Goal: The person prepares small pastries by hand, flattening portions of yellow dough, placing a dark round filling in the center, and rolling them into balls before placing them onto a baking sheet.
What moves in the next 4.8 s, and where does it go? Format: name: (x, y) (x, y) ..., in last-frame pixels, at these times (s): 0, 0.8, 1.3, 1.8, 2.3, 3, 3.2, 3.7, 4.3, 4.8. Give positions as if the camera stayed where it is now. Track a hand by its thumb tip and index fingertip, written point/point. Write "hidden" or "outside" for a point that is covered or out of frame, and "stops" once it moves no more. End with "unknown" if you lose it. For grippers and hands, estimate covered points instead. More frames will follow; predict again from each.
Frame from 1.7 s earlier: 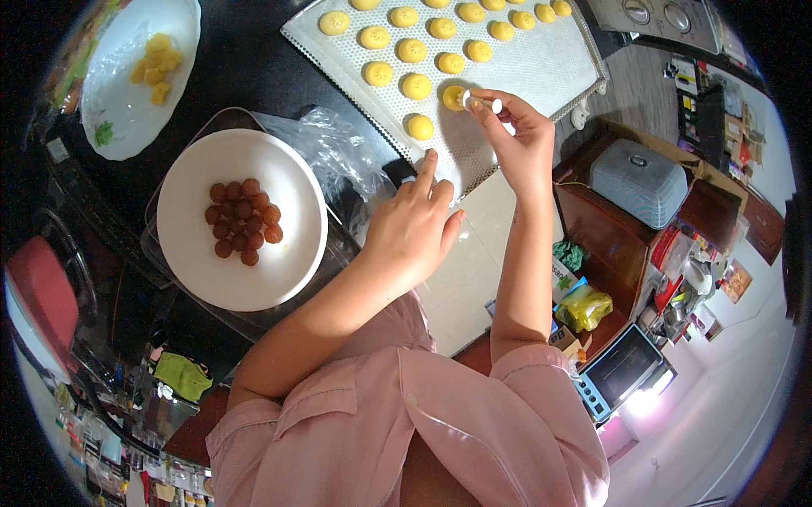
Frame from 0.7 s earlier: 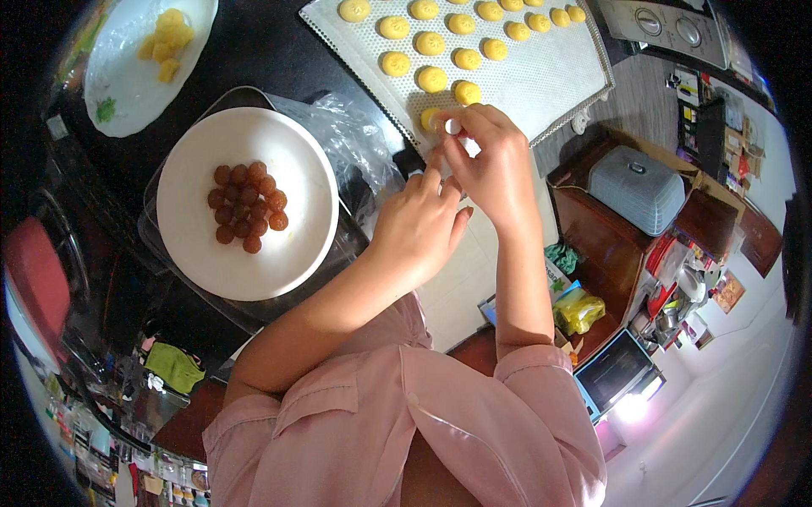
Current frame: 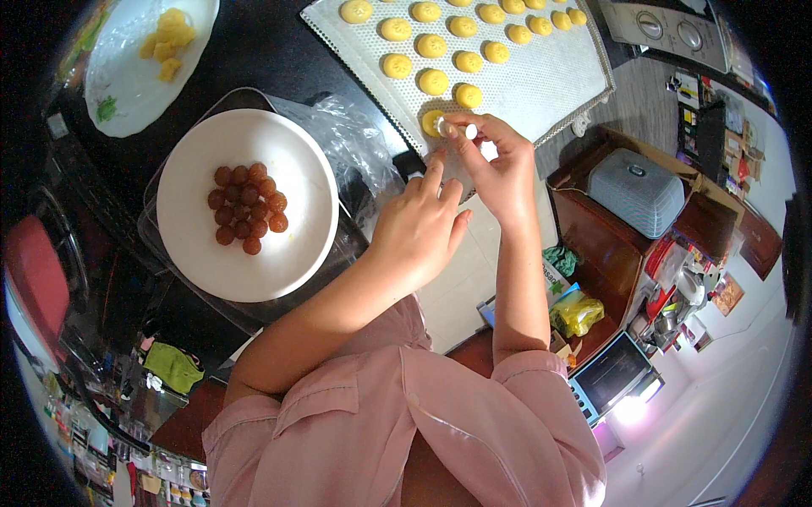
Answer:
small white plunger pastry stamp: (457, 129) (493, 151) (486, 163) stops
portion of yellow dough: hidden hidden (193, 42) (186, 238) (203, 243) (236, 251) (245, 253) (230, 322) (229, 301) (217, 296)
left hand: (463, 215)/(446, 195) (467, 270)/(463, 244) (204, 312)/(211, 292) (162, 214)/(201, 162) (178, 218)/(269, 146) (169, 261)/(252, 173) (171, 220)/(239, 162) (200, 308)/(228, 254) (189, 318)/(223, 244) (166, 307)/(190, 238)
right hand: (452, 132)/(453, 117) (482, 168)/(498, 150) (200, 50)/(214, 37) (199, 278)/(185, 240) (137, 335)/(82, 250) (126, 361)/(79, 276) (171, 216)/(176, 131) (226, 367)/(181, 293) (213, 331)/(190, 256) (221, 303)/(218, 249)

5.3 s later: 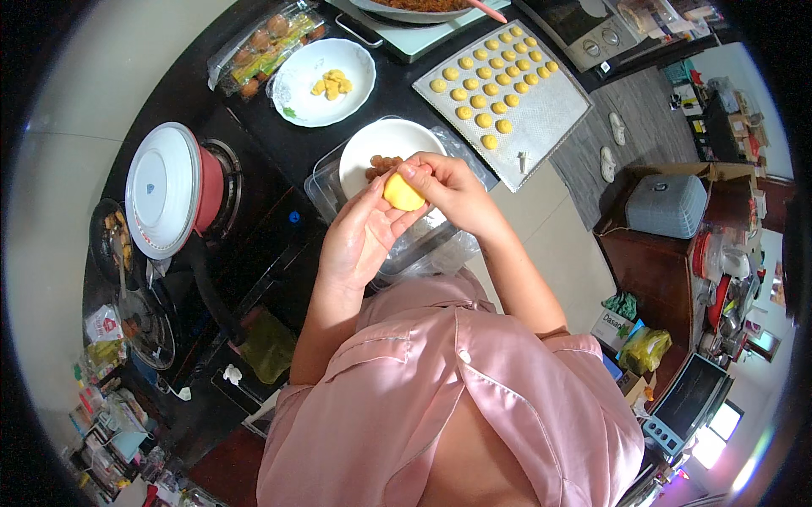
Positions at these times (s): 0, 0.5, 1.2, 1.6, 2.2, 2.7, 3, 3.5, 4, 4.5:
portion of yellow dough: (405, 190) (404, 187) (404, 194) (344, 203) (338, 214) (341, 206) (354, 199) (373, 189) (375, 198) (398, 231)
dark brown filling ball: hidden hidden hidden hidden (409, 192) (407, 190) (370, 194) (368, 195) (373, 203) (394, 233)
left hand: (375, 182)/(404, 166) (377, 186)/(411, 166) (372, 194)/(408, 174) (330, 193)/(347, 180) (333, 212)/(340, 199) (322, 197)/(343, 186) (327, 194)/(354, 183) (353, 195)/(359, 175) (361, 200)/(355, 178) (382, 230)/(386, 198)
right hand: (401, 173)/(390, 174) (389, 184)/(400, 176) (397, 177)/(392, 176) (464, 127)/(445, 128) (409, 198)/(421, 185) (410, 198)/(417, 185) (380, 208)/(380, 190) (387, 188)/(386, 182) (396, 181)/(381, 167) (399, 250)/(379, 215)

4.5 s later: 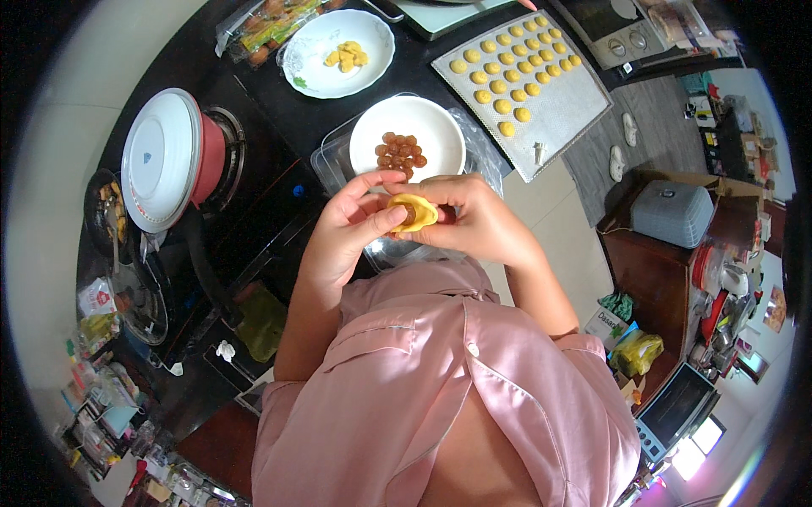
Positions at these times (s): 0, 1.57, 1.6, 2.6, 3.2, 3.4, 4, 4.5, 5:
portion of yellow dough: (412, 213) (417, 198) (415, 200) (412, 205) (425, 200) (416, 200) (416, 196) (415, 189) (415, 186)
dark brown filling ball: (407, 214) (409, 198) (408, 202) (407, 205) (422, 200) (413, 200) (414, 196) (411, 191) hidden
left hand: (396, 210)/(400, 177) (388, 195)/(409, 197) (392, 197)/(411, 195) (399, 208)/(411, 187) (386, 192)/(413, 182) (387, 197)/(414, 178) (390, 191)/(417, 173) (387, 183)/(412, 159) (386, 184)/(410, 161)
right hand: (412, 233)/(394, 194) (419, 215)/(408, 175) (417, 217)/(406, 176) (414, 226)/(405, 181) (424, 210)/(415, 169) (415, 217)/(406, 174) (415, 202)/(401, 164) (406, 200)/(387, 165) (408, 199)/(395, 149)

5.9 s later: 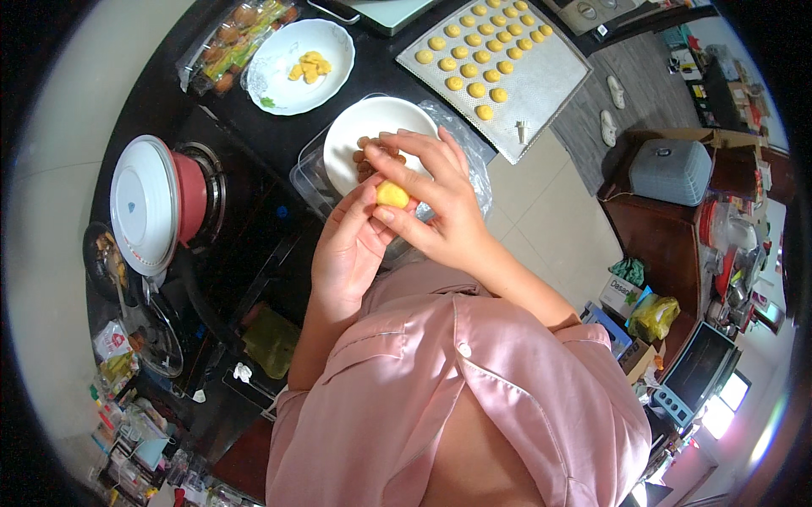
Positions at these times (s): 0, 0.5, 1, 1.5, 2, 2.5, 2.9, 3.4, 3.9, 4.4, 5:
left hand: (358, 191)/(378, 166) (360, 187)/(386, 164) (362, 188)/(386, 160) (367, 194)/(393, 169) (360, 193)/(391, 165) (375, 196)/(402, 173) (378, 193)/(411, 186) (373, 190)/(409, 187) (329, 169)/(392, 129) (357, 147)/(420, 117) (344, 155)/(401, 120)
right hand: (384, 202)/(369, 162) (397, 192)/(368, 157) (388, 213)/(367, 162) (387, 209)/(368, 171) (388, 224)/(367, 176) (389, 226)/(373, 176) (388, 236)/(373, 175) (389, 234)/(368, 177) (318, 250)/(298, 190) (332, 219)/(322, 148) (333, 202)/(318, 137)

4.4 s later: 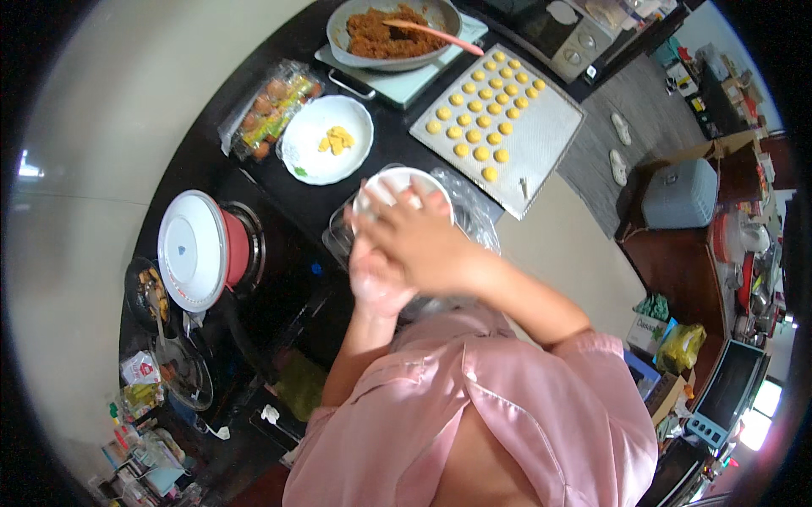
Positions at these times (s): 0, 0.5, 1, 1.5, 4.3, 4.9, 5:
left hand: (372, 217)/(423, 187) (362, 224)/(409, 191) (374, 229)/(431, 206) (345, 252)/(376, 211) (335, 235)/(388, 196) (343, 235)/(385, 198) (377, 225)/(434, 208)
right hand: (354, 278)/(343, 219) (355, 263)/(340, 210) (332, 283)/(317, 225) (340, 309)/(311, 256) (347, 311)/(321, 254) (348, 299)/(332, 244) (318, 292)/(298, 237)

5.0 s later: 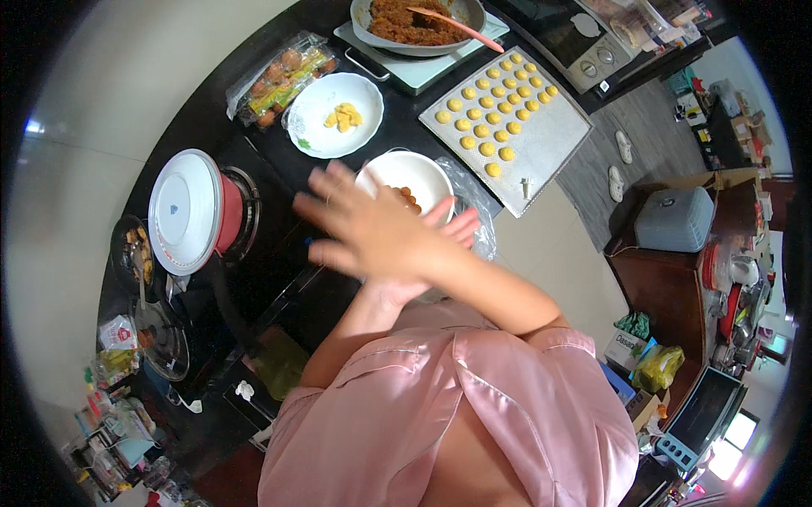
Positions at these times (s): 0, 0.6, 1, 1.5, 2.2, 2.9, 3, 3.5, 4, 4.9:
portion of yellow dough: hidden hidden hidden (402, 197) (462, 180) (526, 142) (513, 128) stops
portion of yellow dough: hidden hidden hidden hidden hidden hidden hidden (357, 119) (367, 205) hidden
left hand: (386, 201)/(445, 193) (365, 195)/(425, 177) (358, 179)/(416, 153) (378, 169)/(421, 161) (408, 171)/(444, 173) (381, 187)/(408, 178) (375, 185)/(400, 180) (331, 208)/(358, 193) (354, 172)/(371, 161) (380, 204)/(444, 186)
right hand: (318, 258)/(306, 200) (322, 280)/(300, 219) (339, 217)/(331, 155) (461, 181)/(456, 165) (441, 206)/(449, 180) (515, 148)/(531, 143) (516, 138)/(531, 132) (364, 116)/(368, 114) (372, 211)/(365, 175) (324, 232)/(324, 168)

